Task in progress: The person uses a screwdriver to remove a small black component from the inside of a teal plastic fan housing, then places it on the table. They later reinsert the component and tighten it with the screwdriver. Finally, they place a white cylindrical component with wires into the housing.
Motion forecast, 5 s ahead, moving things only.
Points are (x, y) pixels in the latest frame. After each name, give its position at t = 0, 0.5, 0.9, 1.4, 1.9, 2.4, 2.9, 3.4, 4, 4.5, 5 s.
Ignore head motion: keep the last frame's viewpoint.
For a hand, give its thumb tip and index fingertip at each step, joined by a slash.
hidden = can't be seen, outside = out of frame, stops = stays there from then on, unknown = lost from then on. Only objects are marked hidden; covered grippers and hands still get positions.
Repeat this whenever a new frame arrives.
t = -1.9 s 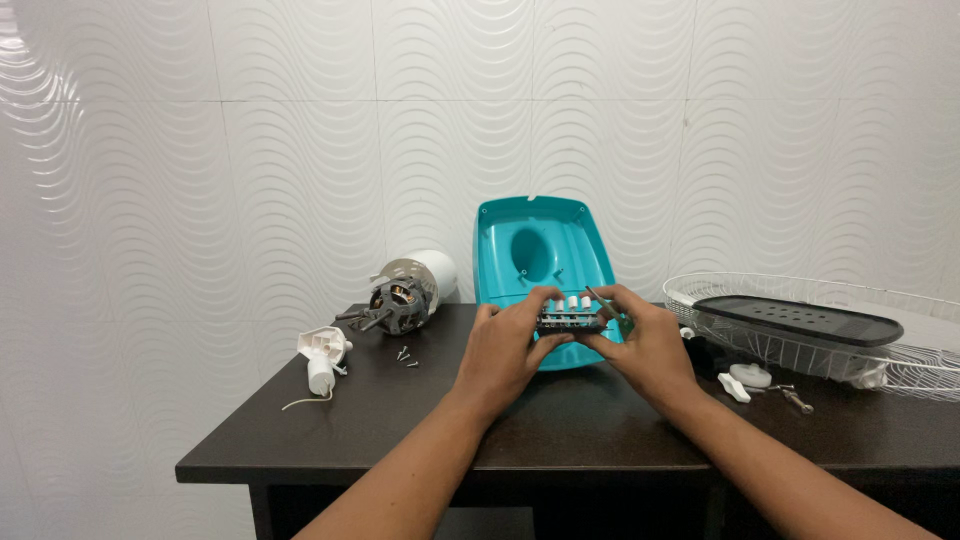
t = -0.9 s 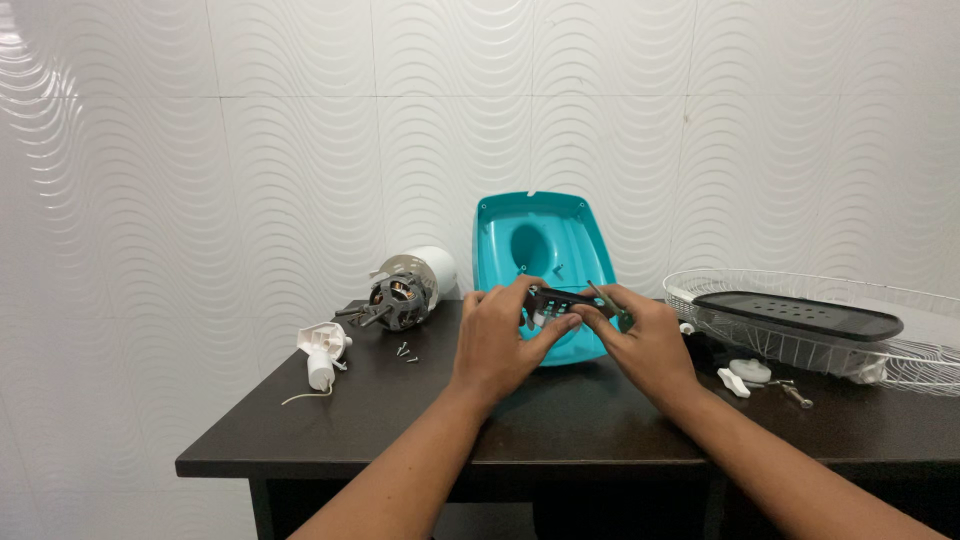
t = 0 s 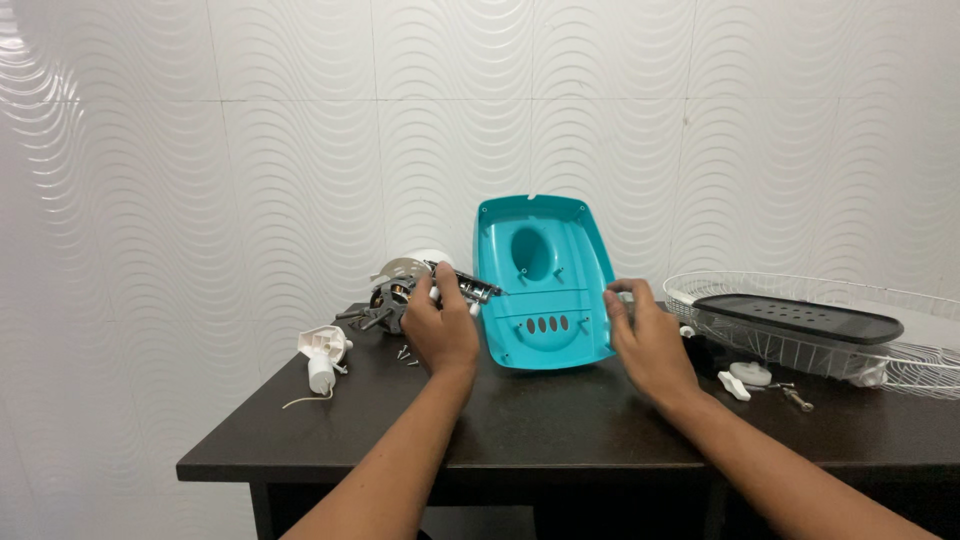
black switch block with white buttons: (466, 287) (435, 300) (442, 315) (450, 331) (457, 346) (457, 346) (457, 346) (457, 346) hidden hidden hidden
green-handled screwdriver: (626, 305) (603, 398) stops
left hand: (442, 263)/(454, 281) (443, 277)/(434, 302) (427, 316)/(410, 322) (442, 321)/(425, 323) (398, 275)/(407, 272) (407, 277)/(420, 280) (416, 278)/(424, 282) (446, 261)/(448, 259) (461, 271)/(457, 283) (463, 264)/(459, 279) (485, 270)/(465, 265)
right hand: (606, 294)/(611, 291) (567, 359)/(570, 352) (565, 362)/(567, 355) (576, 336)/(582, 315) (652, 266)/(695, 256) (628, 278)/(659, 263) (634, 275)/(667, 261) (626, 272)/(663, 260) (610, 282)/(630, 268) (611, 299)/(621, 285) (604, 299)/(615, 287)

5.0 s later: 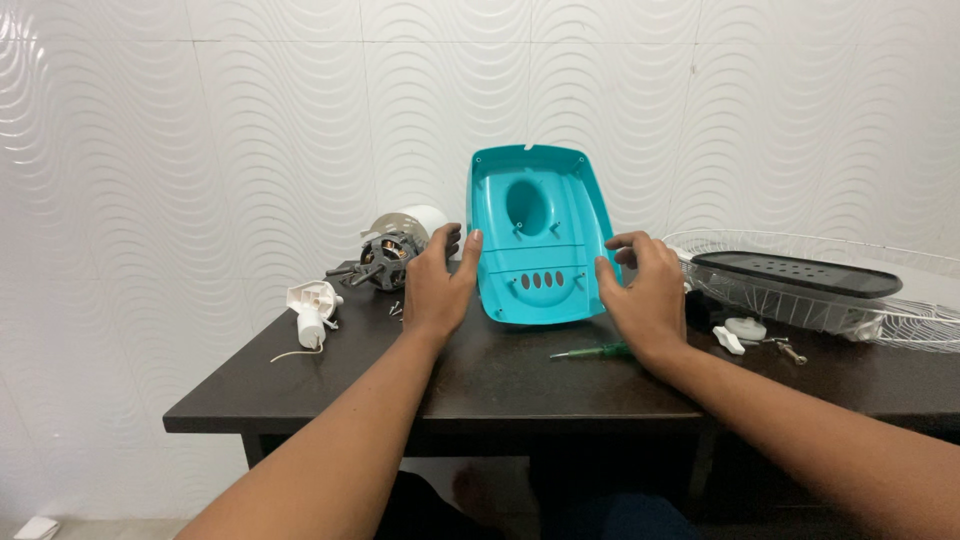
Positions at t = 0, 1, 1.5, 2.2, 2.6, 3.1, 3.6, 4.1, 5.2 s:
black switch block with white buttons: hidden hidden (453, 295) (423, 196) (551, 248) (562, 255) (559, 259) (555, 259) (551, 278)
left hand: (478, 232)/(458, 228) (456, 241)/(449, 236) (455, 298)/(442, 294) (438, 216)/(416, 193) (539, 263)/(547, 228) (491, 239)/(455, 202) (538, 278)/(549, 235) (537, 266)/(528, 255) (489, 269)/(461, 229)
right hand: (600, 262)/(611, 249) (587, 268)/(594, 261) (580, 272)/(588, 270) (580, 271)/(589, 267) (560, 283)/(571, 235) (576, 272)/(579, 249) (571, 273)/(566, 232) (576, 275)/(576, 244) (575, 294)/(572, 265)

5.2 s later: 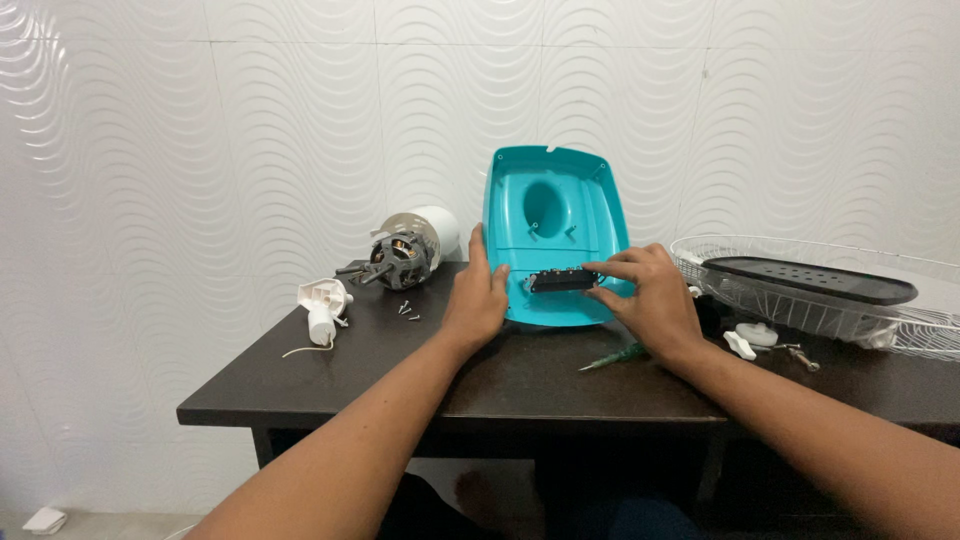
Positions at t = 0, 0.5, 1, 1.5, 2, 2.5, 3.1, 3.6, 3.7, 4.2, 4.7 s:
left hand: (502, 268)/(475, 227) (544, 280)/(491, 250) (537, 279)/(507, 263) (540, 285)/(507, 263) (539, 303)/(498, 261) (529, 300)/(490, 256) (531, 301)/(486, 255) (526, 301)/(483, 258) (527, 301)/(484, 255) (541, 282)/(493, 256) (537, 280)/(500, 256)
right hand: (588, 295)/(585, 267) (588, 301)/(582, 272) (608, 290)/(597, 261) (590, 286)/(589, 265) (591, 288)/(595, 269) (587, 287)/(588, 268) (585, 288)/(591, 269) (585, 299)/(595, 277) (581, 292)/(589, 270) (583, 298)/(587, 276) (651, 283)/(649, 274)

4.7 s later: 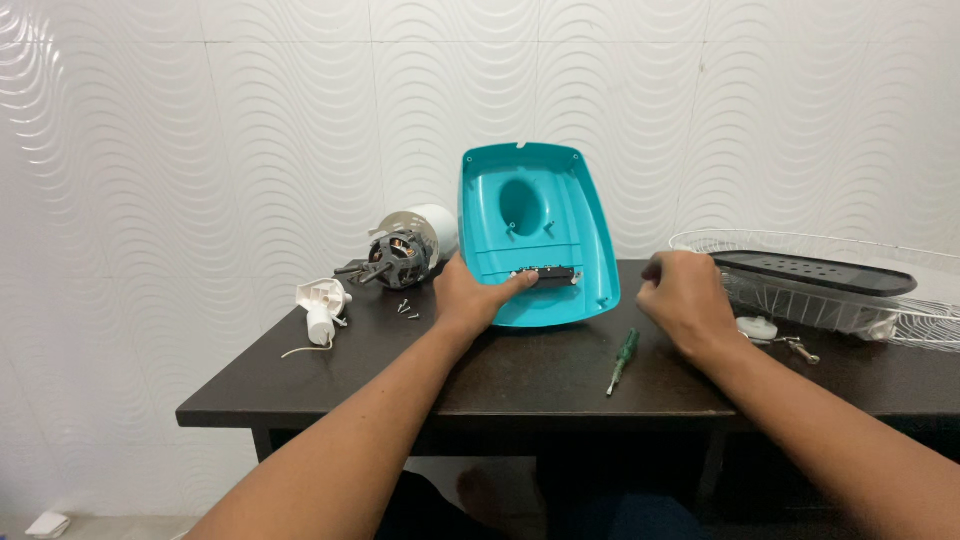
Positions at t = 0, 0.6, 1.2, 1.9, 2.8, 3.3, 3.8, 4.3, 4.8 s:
right hand: (649, 281)/(647, 271) (641, 317)/(646, 308) (613, 268)/(601, 240) (600, 282)/(599, 233) (596, 280)/(597, 236) (592, 282)/(586, 251) (591, 284)/(585, 270) (593, 286)/(587, 267) (589, 284)/(590, 276)

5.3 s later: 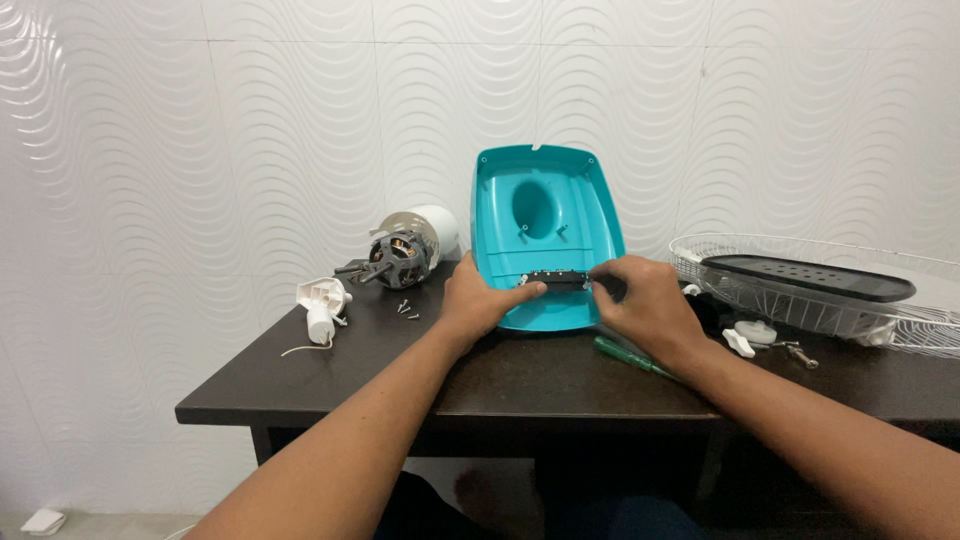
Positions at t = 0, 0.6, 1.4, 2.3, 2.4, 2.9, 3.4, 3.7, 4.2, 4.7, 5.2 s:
green-handled screwdriver: (636, 359) (636, 359) (651, 355) (648, 241) (656, 238) (631, 255) stops
right hand: (595, 286)/(591, 272) (602, 259)/(611, 264) (598, 326)/(626, 331) (650, 233)/(651, 229) (657, 226)/(662, 228) (631, 240)/(642, 244) (622, 244)/(646, 263) (619, 244)/(646, 264) (616, 246)/(643, 268) (625, 247)/(641, 242) (628, 249)/(626, 215)

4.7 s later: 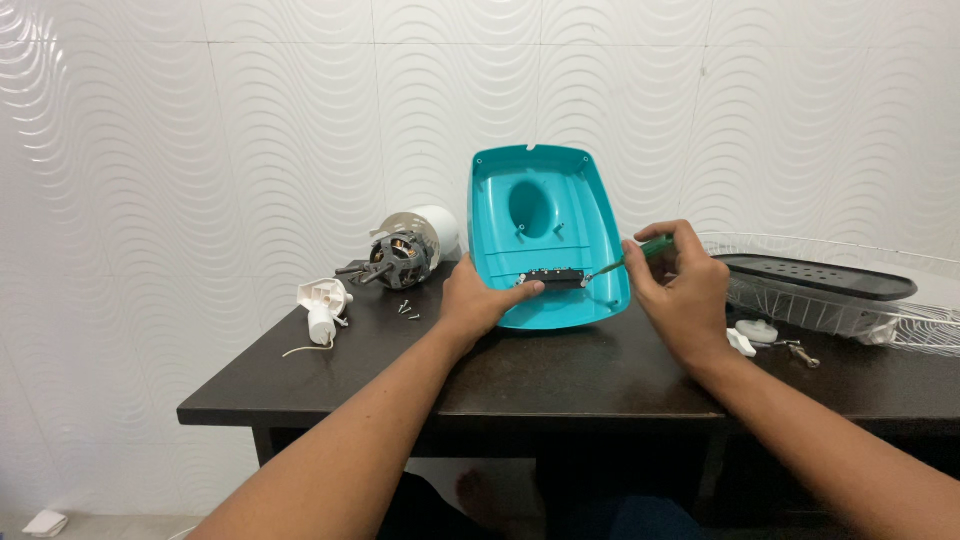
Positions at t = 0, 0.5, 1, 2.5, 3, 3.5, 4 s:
right hand: (626, 246)/(642, 241) (629, 248)/(627, 214) (635, 240)/(630, 207) (612, 257)/(638, 245) (620, 245)/(644, 239) (620, 249)/(637, 239) (621, 248)/(634, 213)

